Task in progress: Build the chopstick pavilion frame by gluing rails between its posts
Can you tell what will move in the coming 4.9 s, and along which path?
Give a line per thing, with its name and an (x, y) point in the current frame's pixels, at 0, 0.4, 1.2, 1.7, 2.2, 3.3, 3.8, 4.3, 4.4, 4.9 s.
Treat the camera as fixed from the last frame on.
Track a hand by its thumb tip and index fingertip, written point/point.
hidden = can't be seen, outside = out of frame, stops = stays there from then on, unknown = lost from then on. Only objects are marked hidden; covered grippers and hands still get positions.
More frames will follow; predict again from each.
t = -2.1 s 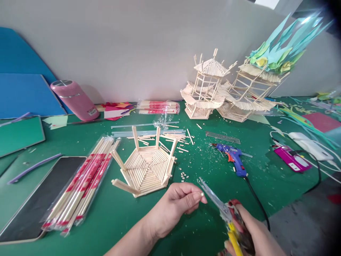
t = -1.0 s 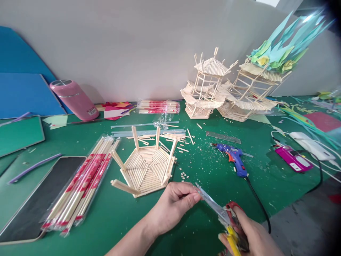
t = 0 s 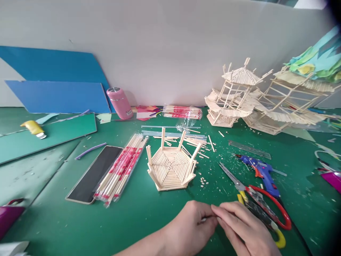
hexagonal chopstick pavilion frame: (172, 166) (172, 166) (174, 167) (176, 173) (179, 173) (179, 171) (178, 170) (178, 169) stops
short cut chopstick piece: (212, 213) (183, 219) (198, 171) (178, 168) (180, 167) (181, 167) stops
left hand: (218, 223)/(224, 241) (176, 220)/(183, 215) (164, 170)/(166, 178) (166, 161)/(166, 179) (172, 160)/(171, 173) (171, 158)/(171, 171) (172, 158)/(169, 175) (172, 158)/(168, 175) (173, 158)/(167, 175) (174, 164)/(178, 162)
right hand: (223, 222)/(210, 210) (199, 217)/(191, 218) (205, 178)/(200, 173) (189, 169)/(182, 167) (192, 167)/(185, 166) (191, 165)/(188, 174) stops

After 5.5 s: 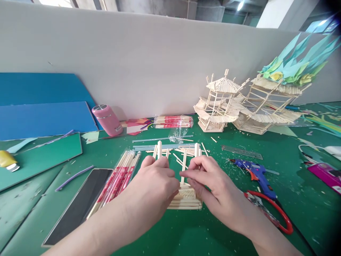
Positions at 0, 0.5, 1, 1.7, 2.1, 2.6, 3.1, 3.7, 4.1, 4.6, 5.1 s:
hexagonal chopstick pavilion frame: (182, 191) (182, 190) (182, 191) (179, 190) (175, 192) (175, 193) (175, 193) (175, 194) (177, 192) (168, 195) (168, 197)
short cut chopstick piece: (183, 186) (182, 187) (182, 186) (179, 186) (177, 186) (176, 186) (177, 188) (177, 188) (179, 189) (168, 187) (168, 186)
left hand: (179, 185)/(175, 202) (168, 185)/(168, 200) (171, 184)/(170, 200) (174, 189)/(181, 187) (159, 185)/(159, 200) (166, 180)/(158, 202) (170, 182)/(165, 199) (169, 184)/(167, 199) (170, 182)/(168, 199) stops
right hand: (193, 180)/(179, 180) (197, 175)/(192, 162) (196, 179)/(185, 172) (190, 189)/(187, 194) (188, 188)/(185, 194) (190, 188)/(188, 195) (191, 191)/(188, 193) (192, 192)/(187, 194) (216, 182)/(210, 169) (176, 190)/(171, 195) (179, 188)/(169, 194)

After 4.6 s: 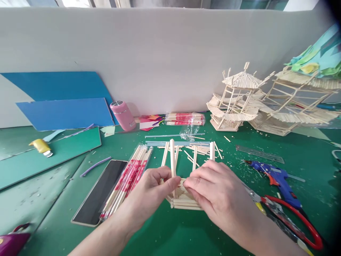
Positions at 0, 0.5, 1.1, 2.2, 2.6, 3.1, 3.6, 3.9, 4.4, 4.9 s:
hexagonal chopstick pavilion frame: (183, 189) (183, 191) (182, 192) (191, 186) (191, 187) (191, 187) (190, 189) (190, 189) (193, 197) (194, 202)
short cut chopstick piece: (183, 181) (182, 180) (182, 180) (193, 181) (193, 181) (193, 182) (193, 185) (193, 186) (193, 201) (198, 210)
left hand: (184, 177)/(182, 193) (182, 175)/(181, 191) (181, 177)/(179, 194) (183, 175)/(178, 193) (183, 174)/(181, 191) (184, 174)/(179, 193) (184, 180)/(179, 195) (185, 179)/(182, 196) (181, 194)/(189, 196) (185, 205)/(192, 207)
right hand: (191, 185)/(186, 190) (194, 184)/(184, 188) (196, 184)/(184, 189) (224, 176)/(219, 172) (221, 182)/(216, 179) (223, 177)/(220, 172) (211, 178)/(217, 193) (219, 174)/(216, 189) (234, 188)/(230, 189) (233, 206)/(231, 200)

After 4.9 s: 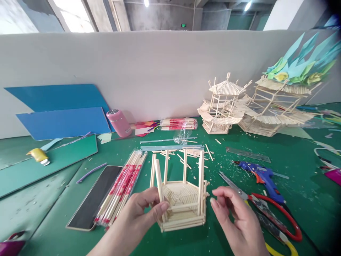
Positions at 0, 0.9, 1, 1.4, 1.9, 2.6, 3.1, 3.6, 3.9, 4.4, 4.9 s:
hexagonal chopstick pavilion frame: (180, 199) (183, 202) (181, 200) (178, 199) (182, 196) (173, 184) stops
short cut chopstick piece: (183, 206) (185, 213) (185, 211) (179, 208) (209, 185) (217, 220) (197, 239) (209, 226) (207, 221) (210, 221) (212, 225)
left hand: (171, 202)/(178, 204) (173, 208)/(175, 225) (172, 206)/(174, 220) (171, 202)/(173, 219) (171, 206)/(173, 219) (169, 208)/(172, 213) outside/(191, 241) (216, 221)/(218, 239) (212, 211)/(212, 227) (209, 209)/(213, 219) (213, 213)/(213, 223)
right hand: (215, 202)/(214, 196) (218, 204)/(216, 190) (211, 208)/(206, 199) (189, 202)/(192, 215) (207, 198)/(201, 194) (216, 231)/(212, 229) (207, 247)/(197, 247) (214, 241)/(215, 253) (212, 239)/(211, 248) (254, 198)/(255, 194) (267, 194)/(269, 193)

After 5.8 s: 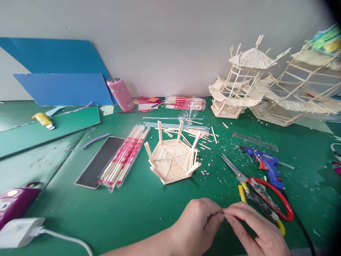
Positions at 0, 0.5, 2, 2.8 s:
red and yellow scissors: (251, 186) (251, 187) (236, 222) (239, 224)
short cut chopstick piece: (223, 212) (211, 195) (205, 194) (205, 196)
left hand: (223, 215)/(229, 235) (214, 193)/(219, 204) (210, 197)/(214, 201) (209, 198)/(218, 201)
right hand: (232, 219)/(226, 213) (260, 206)/(262, 189) (237, 239)/(236, 203) (238, 239)/(237, 209)

